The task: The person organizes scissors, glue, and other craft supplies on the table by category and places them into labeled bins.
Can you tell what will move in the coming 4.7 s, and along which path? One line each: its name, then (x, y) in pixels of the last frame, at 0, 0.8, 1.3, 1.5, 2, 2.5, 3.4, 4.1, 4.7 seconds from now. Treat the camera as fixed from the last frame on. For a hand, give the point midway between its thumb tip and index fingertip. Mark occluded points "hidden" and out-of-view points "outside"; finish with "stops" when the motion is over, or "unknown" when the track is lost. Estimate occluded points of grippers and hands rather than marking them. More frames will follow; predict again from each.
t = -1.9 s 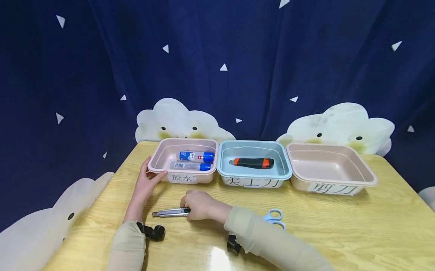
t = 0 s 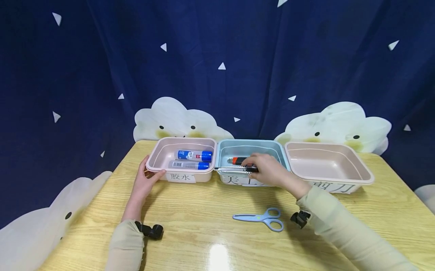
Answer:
silver utility knife with black end: (237, 169) (246, 162) (247, 168) stops
right hand: (247, 171) (256, 163) (257, 167) (258, 168) (259, 169) (259, 163) (264, 184) (260, 217) (260, 219)

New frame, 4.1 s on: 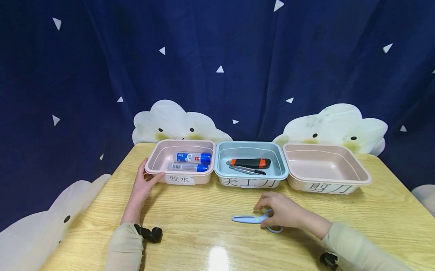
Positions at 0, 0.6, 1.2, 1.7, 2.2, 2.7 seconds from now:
light blue scissors: (260, 220) (260, 219) (262, 210) (281, 192) (297, 177) hidden
right hand: (259, 218) (259, 220) (267, 211) (285, 192) (300, 177) unknown

